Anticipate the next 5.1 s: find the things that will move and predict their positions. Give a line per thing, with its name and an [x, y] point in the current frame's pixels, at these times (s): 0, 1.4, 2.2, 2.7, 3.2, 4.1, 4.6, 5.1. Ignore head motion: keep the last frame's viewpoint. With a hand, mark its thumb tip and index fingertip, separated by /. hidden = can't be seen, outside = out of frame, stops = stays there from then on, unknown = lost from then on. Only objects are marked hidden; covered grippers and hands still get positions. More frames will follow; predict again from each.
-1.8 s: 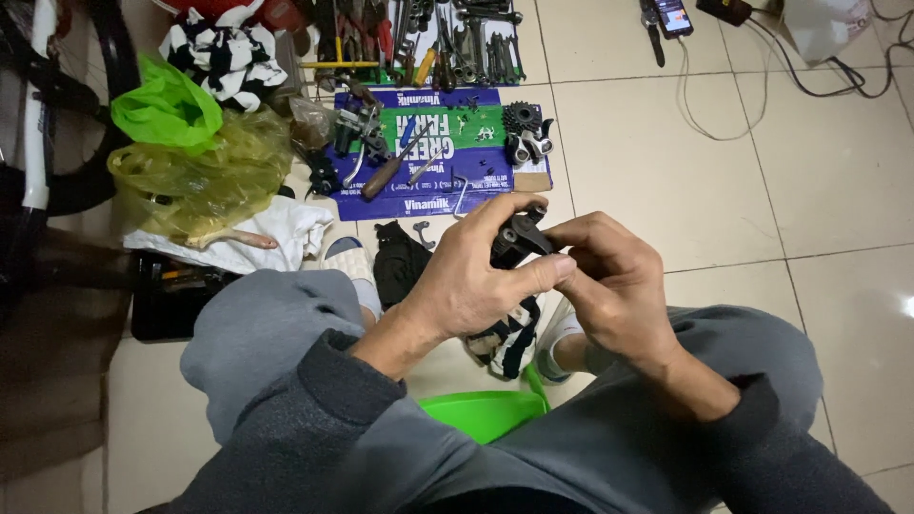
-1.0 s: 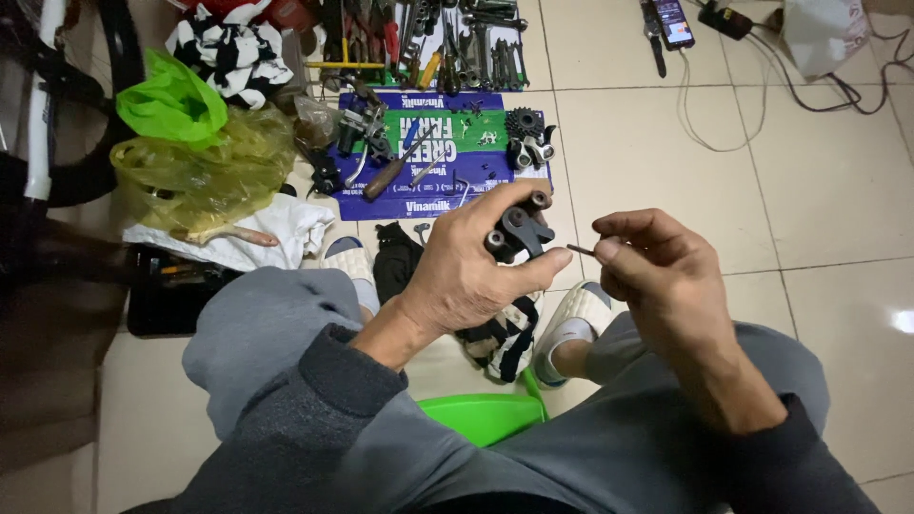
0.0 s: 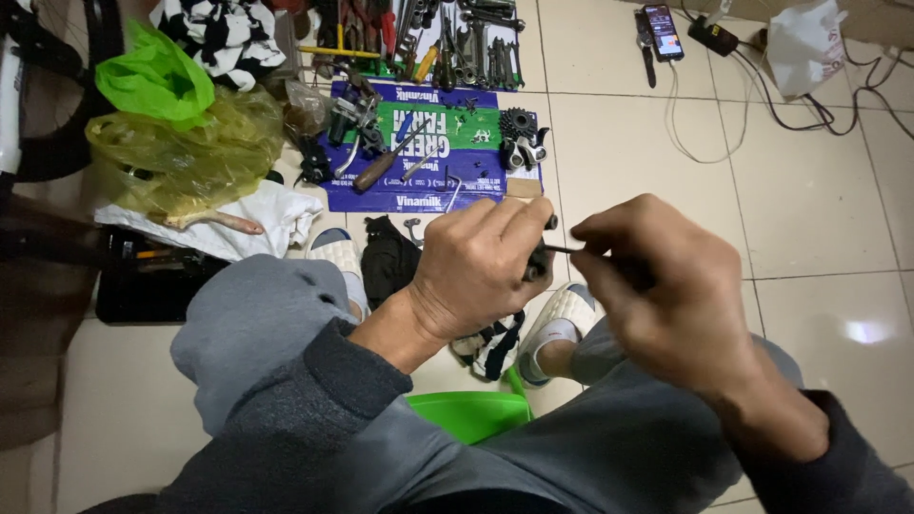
black bicycle disc brake caliper: [537, 254] [549, 298] [547, 242] [551, 255] [547, 254] [560, 264] [553, 246] [573, 243]
metal hex key: [564, 250] [563, 289] [626, 225] [588, 264] hidden hidden hidden hidden
left hand: [539, 260]/[546, 206] [545, 318]/[537, 280] [589, 288]/[571, 211] [604, 329]/[563, 220] [591, 312]/[559, 203] [599, 306]/[591, 209] [569, 269]/[582, 204] [604, 276]/[607, 182]
right hand: [578, 255]/[580, 239] [575, 296]/[585, 325] [612, 252]/[618, 246] [574, 289]/[572, 220] [545, 298]/[563, 219] [580, 289]/[580, 228] [547, 276]/[582, 217] [567, 277]/[596, 207]

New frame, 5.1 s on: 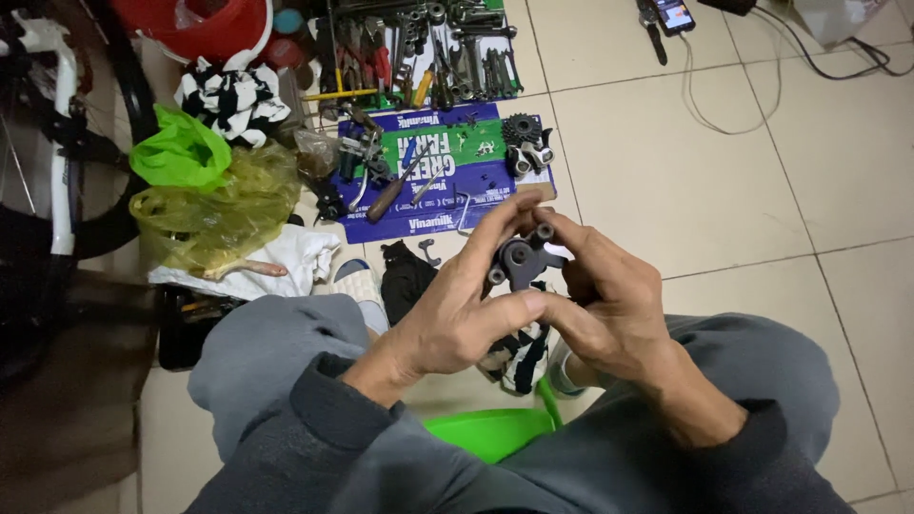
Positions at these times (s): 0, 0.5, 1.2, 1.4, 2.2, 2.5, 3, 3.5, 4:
black bicycle disc brake caliper: [520, 258] [555, 263] [511, 254] [518, 264] [516, 272] [531, 292] [516, 287] [510, 265] [524, 290]
left hand: [537, 294]/[542, 193] [578, 317]/[589, 208] [563, 309]/[537, 206] [564, 322]/[547, 217] [552, 302]/[528, 248] [562, 329]/[554, 273] [540, 316]/[546, 244] [541, 269]/[509, 230] [511, 314]/[526, 246]
right hand: [528, 292]/[547, 217] [555, 304]/[595, 225] [559, 276]/[555, 213] [547, 305]/[549, 223] [539, 299]/[530, 260] [545, 323]/[546, 286] [525, 306]/[529, 266] [533, 291]/[530, 273] [512, 315]/[528, 288]

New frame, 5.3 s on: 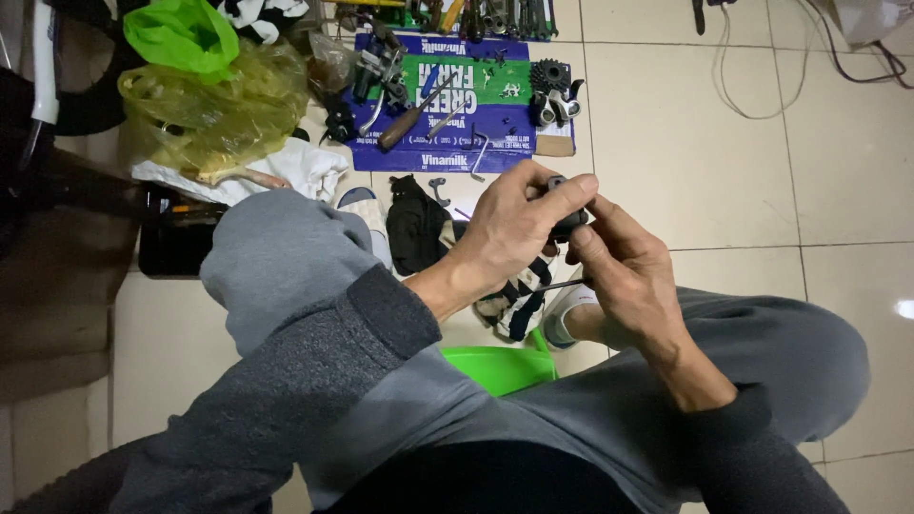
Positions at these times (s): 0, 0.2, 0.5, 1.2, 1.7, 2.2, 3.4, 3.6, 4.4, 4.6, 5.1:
black bicycle disc brake caliper: [564, 213] [564, 198] [568, 200] [574, 207] [569, 209] [573, 239] [580, 220] [577, 230] [571, 259] [572, 262] [573, 246]
metal hex key: [563, 284] [560, 268] [597, 265] [637, 219] [634, 227] [616, 250] [615, 236] [613, 241] [605, 264] [602, 263] [603, 255]
left hand: [595, 181]/[569, 196] [587, 157]/[569, 174] [600, 147]/[606, 157] [602, 157]/[606, 175] [602, 162]/[605, 167] [618, 201]/[597, 213] [617, 189]/[596, 179] [617, 192]/[599, 191] [620, 219]/[593, 239] [619, 230]/[594, 245] [614, 209]/[604, 210]
right hand: [575, 227]/[573, 188] [568, 260]/[583, 191] [627, 265]/[612, 229] [674, 244]/[675, 218] [671, 251]/[673, 233] [669, 264]/[640, 252] [627, 242]/[644, 268] [624, 245]/[650, 269] [622, 286]/[610, 278] [635, 283]/[614, 269] [620, 265]/[598, 281]

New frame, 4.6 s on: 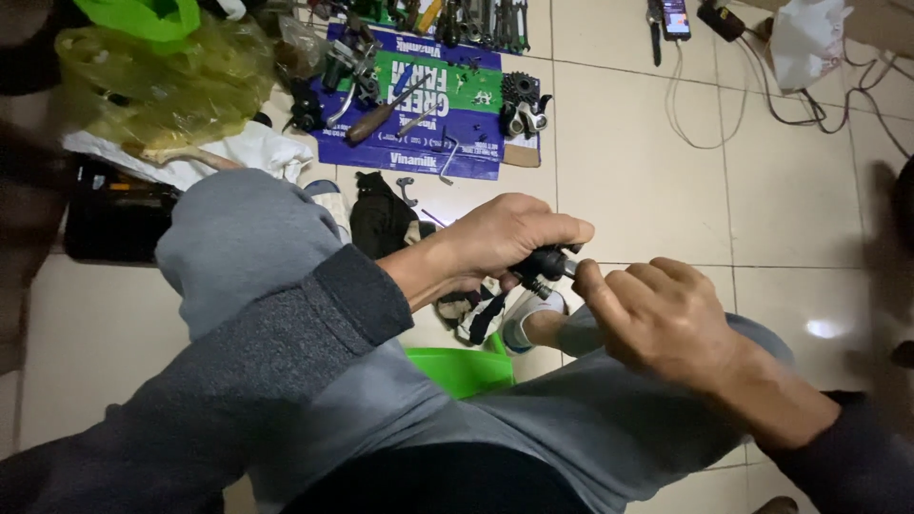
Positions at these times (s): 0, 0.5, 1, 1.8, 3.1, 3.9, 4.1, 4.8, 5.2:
black bicycle disc brake caliper: [543, 264] [545, 248] [555, 225] [560, 237] [546, 228] [538, 230] [540, 223] [524, 259] [537, 237]
metal hex key: [571, 267] [572, 259] [580, 257] [592, 255] [580, 241] [559, 242] [564, 244] [546, 263] [554, 259]
left hand: [590, 235]/[564, 249] [587, 214]/[576, 216] [600, 230]/[590, 207] [611, 206]/[583, 225] [603, 179]/[582, 179] [584, 192]/[554, 179] [590, 196]/[561, 177] [568, 230]/[546, 235] [583, 214]/[553, 205]
right hand: [601, 288]/[582, 273] [588, 269]/[566, 284] [591, 268]/[566, 291] [615, 259]/[580, 277] [594, 258]/[574, 248] [577, 250]/[554, 249] [576, 263]/[564, 256] [571, 282]/[555, 262] [568, 279]/[554, 273]

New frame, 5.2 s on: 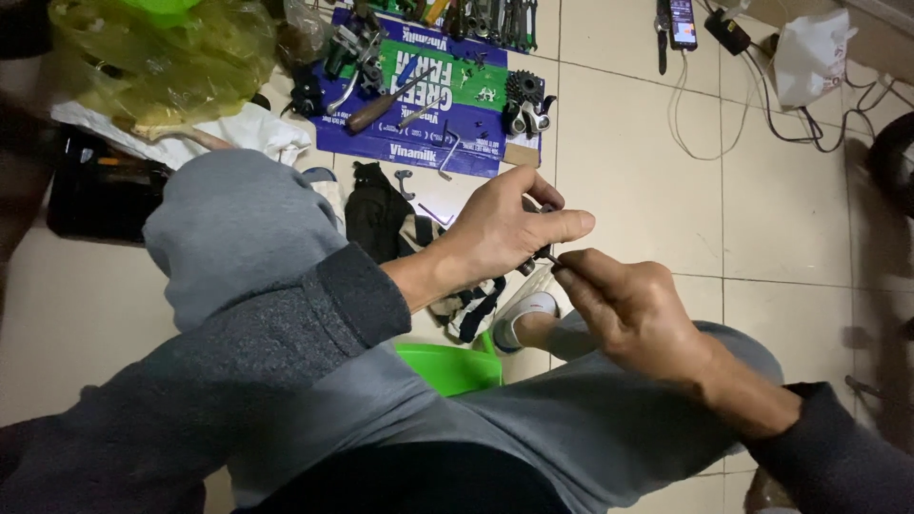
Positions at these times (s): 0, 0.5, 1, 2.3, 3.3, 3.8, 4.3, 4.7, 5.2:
black bicycle disc brake caliper: [538, 238] [538, 232] [556, 225] [561, 229] [569, 241] [570, 216] [519, 158] [440, 117] [394, 106]
metal hex key: [554, 261] [588, 244] hidden hidden hidden hidden hidden hidden [454, 133]
left hand: [587, 218]/[556, 207] [588, 176]/[558, 218] [590, 152]/[569, 218] [599, 174]/[581, 221] [610, 188]/[596, 232] [603, 143]/[588, 209] [535, 105]/[530, 146] [428, 66]/[448, 100] [368, 74]/[397, 99]
right hand: [567, 282]/[554, 275] [597, 261]/[586, 260] [567, 262]/[590, 198] [553, 260]/[577, 213] [565, 280]/[589, 225] [562, 253]/[589, 191] [535, 231]/[516, 228] [483, 241]/[477, 243] [467, 217]/[481, 221]

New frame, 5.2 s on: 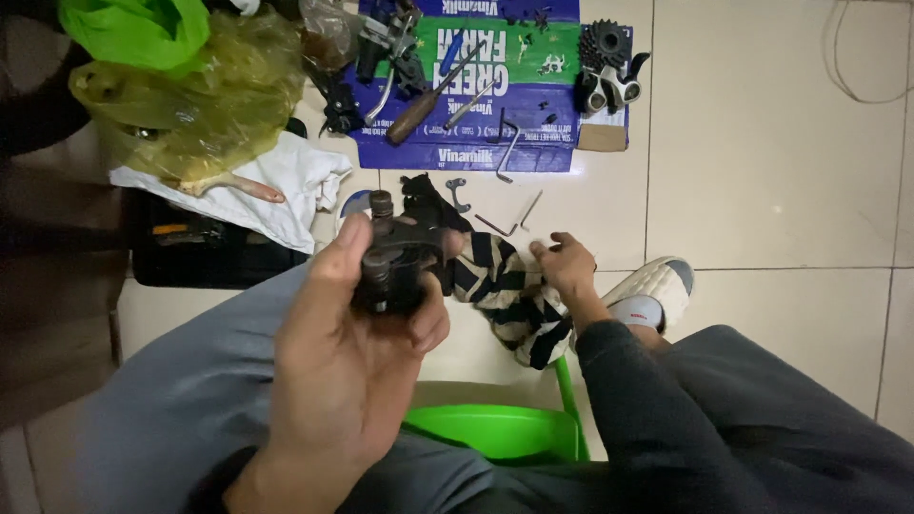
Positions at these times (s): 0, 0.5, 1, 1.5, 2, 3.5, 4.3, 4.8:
black bicycle disc brake caliper: [396, 261] [408, 272] [482, 295] [485, 317] [483, 305] [437, 260] [475, 266] [481, 267]
beige and black striped rag: [503, 283] [507, 296] [499, 290] [530, 295] [554, 293] [460, 373] stops
left hand: [352, 233]/[401, 243] [360, 219]/[411, 230] [476, 232]/[490, 268] [466, 245]/[501, 270] [442, 231]/[493, 251] [391, 237]/[428, 206] [427, 246]/[458, 212] [436, 247]/[466, 216]
right hand: [533, 242]/[551, 238] [489, 301]/[496, 291] [514, 337]/[527, 290] [512, 400]/[545, 374] [580, 287]/[588, 289] [492, 289]/[488, 262] [527, 284]/[518, 260] [533, 288]/[528, 263]

